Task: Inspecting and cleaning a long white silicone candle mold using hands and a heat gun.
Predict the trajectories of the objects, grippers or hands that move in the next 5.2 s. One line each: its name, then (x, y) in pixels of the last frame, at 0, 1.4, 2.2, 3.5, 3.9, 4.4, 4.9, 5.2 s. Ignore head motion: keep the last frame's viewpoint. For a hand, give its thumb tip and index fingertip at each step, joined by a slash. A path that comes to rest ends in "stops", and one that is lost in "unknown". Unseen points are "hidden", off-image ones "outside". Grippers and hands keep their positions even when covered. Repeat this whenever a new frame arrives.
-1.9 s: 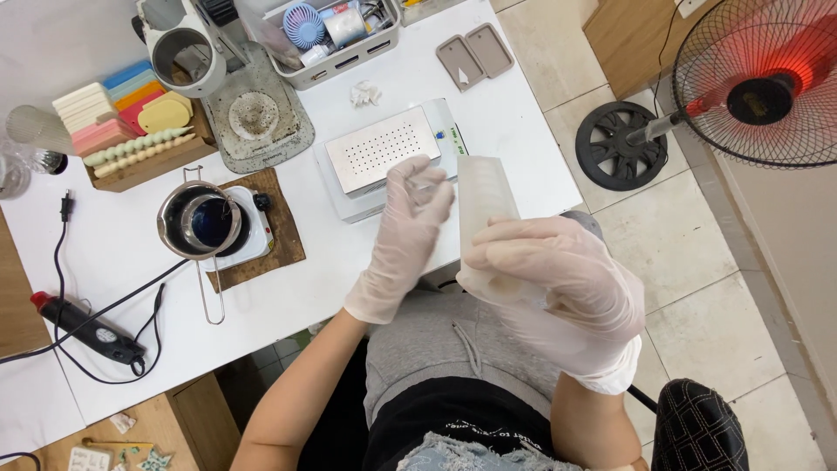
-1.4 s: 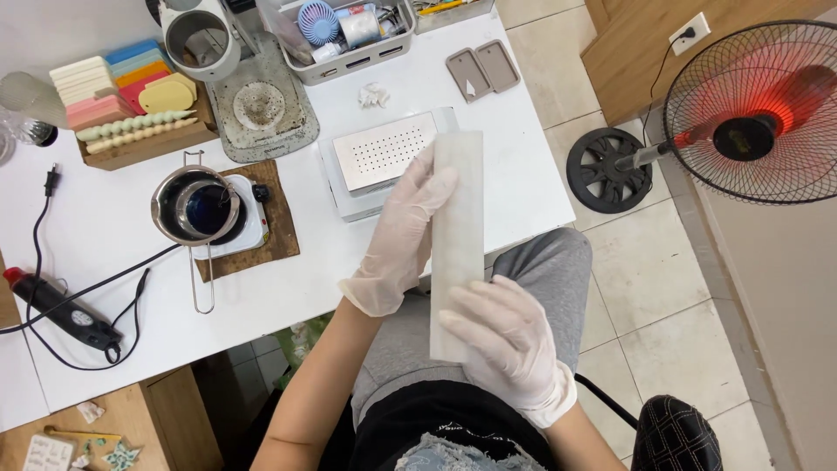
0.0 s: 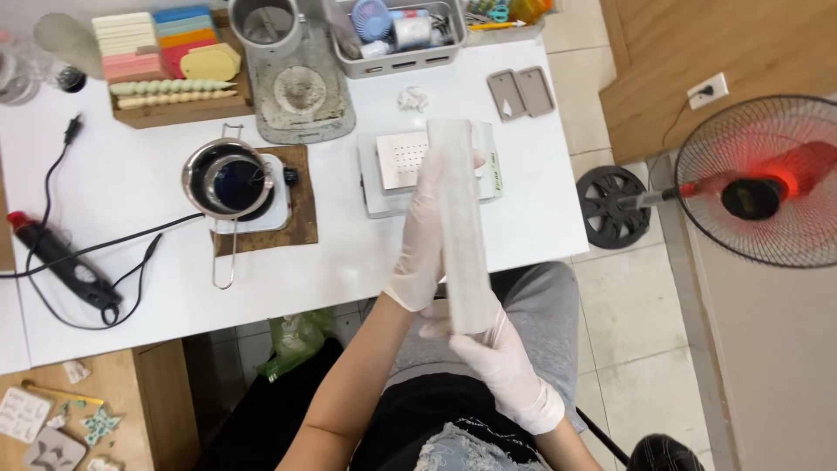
long white silicone candle mold: (460, 225) (430, 142) (416, 132) stops
left hand: (437, 157)/(477, 146) (372, 167)/(368, 160) (249, 182)/(256, 170) outside outside/(16, 118) outside outside outside
right hand: (450, 340)/(444, 288) (487, 125)/(477, 127) (527, 115)/(542, 135) (550, 95)/(543, 101) unknown

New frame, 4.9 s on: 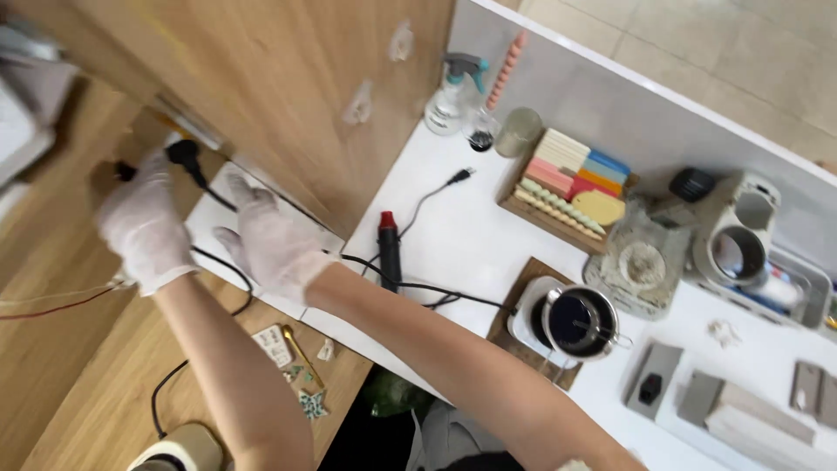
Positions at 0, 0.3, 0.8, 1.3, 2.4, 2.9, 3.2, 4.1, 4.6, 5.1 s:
black heat gun with red nozzle: (390, 255) (390, 255) (390, 255) (390, 255) (390, 255) (390, 255) (390, 255) (390, 255) (390, 255) (377, 277)
hot plate's round black plug and cord: (184, 154) (241, 231) (494, 234) (474, 246) (471, 253) stops
heat gun's slim black plug and cord: (460, 177) (460, 177) (460, 177) (460, 177) (204, 196) (188, 187) (187, 182) (189, 182) (189, 182) hidden
left hand: (154, 151)/(126, 159) (153, 171)/(132, 166) (247, 233)/(234, 227) (447, 226)/(419, 198) (120, 215)/(124, 224) (146, 166)/(118, 174) (159, 168)/(124, 180) (140, 166)/(121, 171) (364, 264)/(372, 267) (397, 302)/(368, 296)
right hand: (219, 231)/(232, 188) (297, 260)/(299, 264) (474, 272)/(470, 280) (483, 283)/(477, 284) (210, 220)/(199, 233) (198, 205)/(185, 221) (199, 199)/(192, 216) (210, 225)/(224, 197) (575, 400)/(556, 389) (604, 436)/(579, 424)

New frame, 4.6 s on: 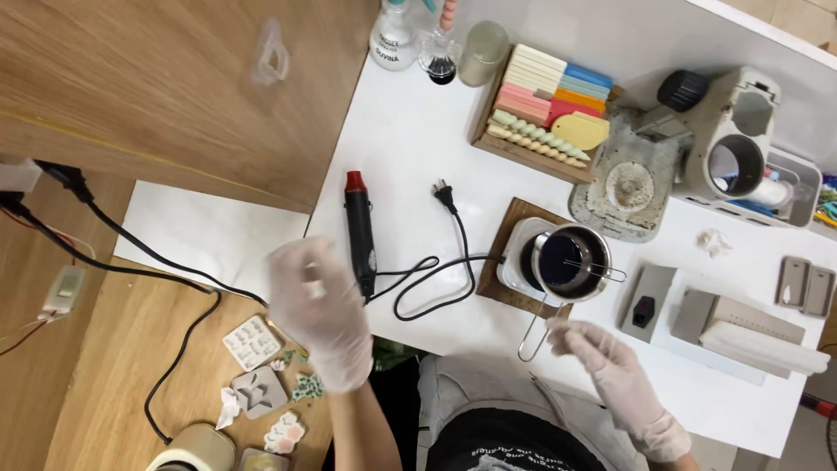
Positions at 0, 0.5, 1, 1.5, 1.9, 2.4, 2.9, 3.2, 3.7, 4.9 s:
black heat gun with red nozzle: (361, 235) (362, 232) (282, 258) (762, 424) outside outside (823, 422) (833, 426) (832, 456) (709, 437)
left hand: (319, 245)/(331, 245) (378, 255)/(347, 252) (271, 292)/(242, 275) (683, 455)/(657, 382) unknown
right hand: (571, 339)/(551, 329) (601, 377)/(576, 366) (699, 423)/(719, 379) (810, 413)/(833, 383) outside (836, 397)/outside (786, 424)/(814, 385) (800, 427)/(830, 389) (807, 450)/outside (796, 389)/(805, 363)

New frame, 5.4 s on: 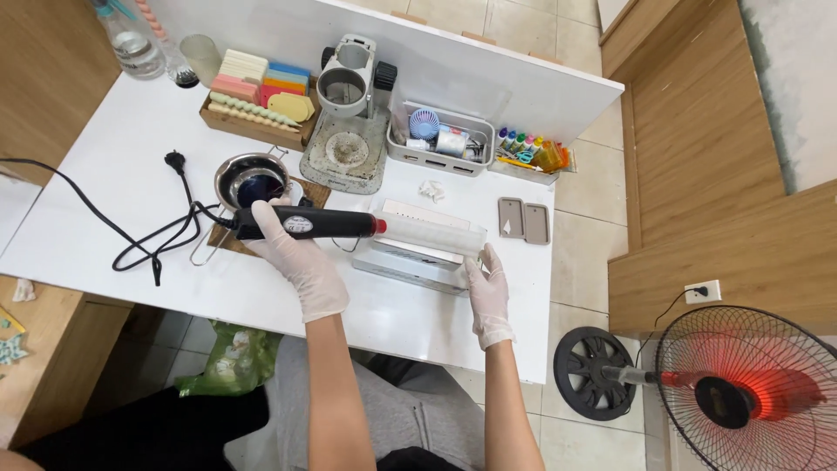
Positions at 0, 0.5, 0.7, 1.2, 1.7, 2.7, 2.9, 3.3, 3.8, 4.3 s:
black heat gun with red nozzle: (311, 224) (321, 226) (315, 228) (316, 227) (315, 233) (324, 234) stops
left hand: (260, 209)/(254, 205) (285, 212)/(270, 212) (288, 214)/(261, 214) (287, 218)/(265, 214) (282, 226)/(262, 224) (294, 227)/(276, 224) stops

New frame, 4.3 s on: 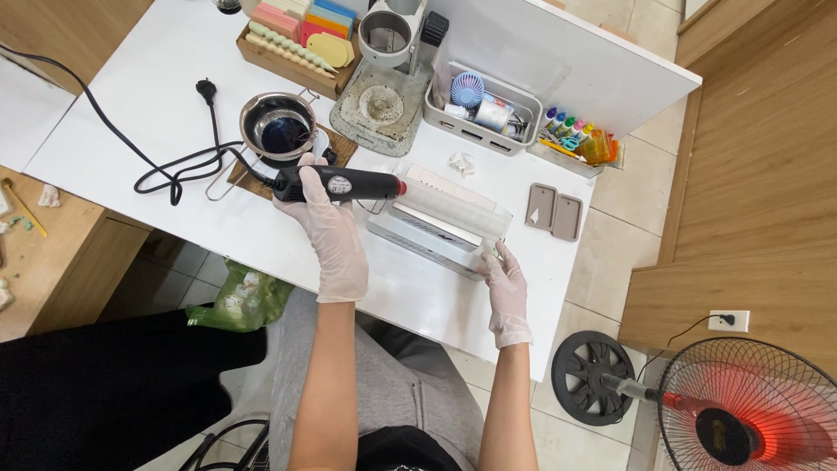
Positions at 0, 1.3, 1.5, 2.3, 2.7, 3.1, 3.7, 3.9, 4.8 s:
black heat gun with red nozzle: (340, 184) (359, 183) (356, 179) (356, 181) (354, 180) (354, 181) (357, 183) (348, 183) (362, 196)
left hand: (308, 174)/(291, 172) (325, 169)/(308, 165) (323, 165)/(304, 162) (325, 168)/(305, 165) (322, 169)/(302, 168) (319, 170)/(308, 167) (325, 174)/(315, 164) (317, 174)/(310, 164) (318, 182)/(326, 178)
right hand: (487, 259)/(496, 244) (489, 259)/(497, 245) (490, 284)/(518, 267) (462, 330)/(513, 301) (463, 331)/(517, 302) (466, 342)/(513, 296) (466, 337)/(496, 318) (461, 334)/(497, 317) (458, 332)/(501, 317)

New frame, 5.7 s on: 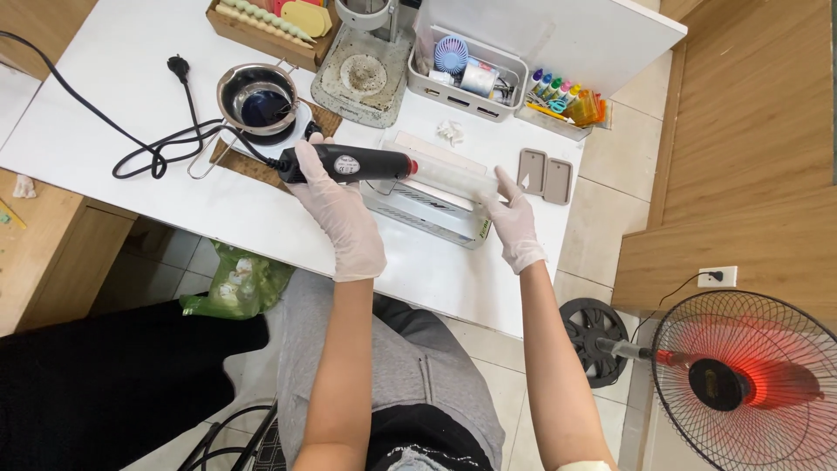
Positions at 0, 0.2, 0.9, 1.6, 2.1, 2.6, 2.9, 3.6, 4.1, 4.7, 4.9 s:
long white silicone candle mold: (446, 174) (438, 172) (420, 153) (418, 153) (420, 155) (421, 155) (421, 155) (423, 155) (427, 157) (426, 151) (425, 150)
black heat gun with red nozzle: (347, 164) (348, 162) (346, 160) (356, 145) (357, 144) (360, 142) (360, 143) (367, 153) (374, 159) stops
left hand: (298, 149)/(299, 142) (301, 147)/(300, 140) (299, 145)/(300, 139) (314, 129)/(312, 125) (315, 127)/(315, 126) (321, 122)/(317, 121) (321, 122)/(318, 121) (327, 135)/(326, 132) (334, 141)/(340, 139) stops
right hand: (484, 195)/(506, 167) (461, 209)/(478, 176) (440, 206)/(466, 177) (441, 208)/(463, 178) (440, 208)/(463, 178) (441, 209)/(462, 180) (441, 209)/(463, 181) (441, 210)/(464, 183) (443, 210)/(466, 185) (435, 207)/(461, 190) (429, 208)/(456, 197)

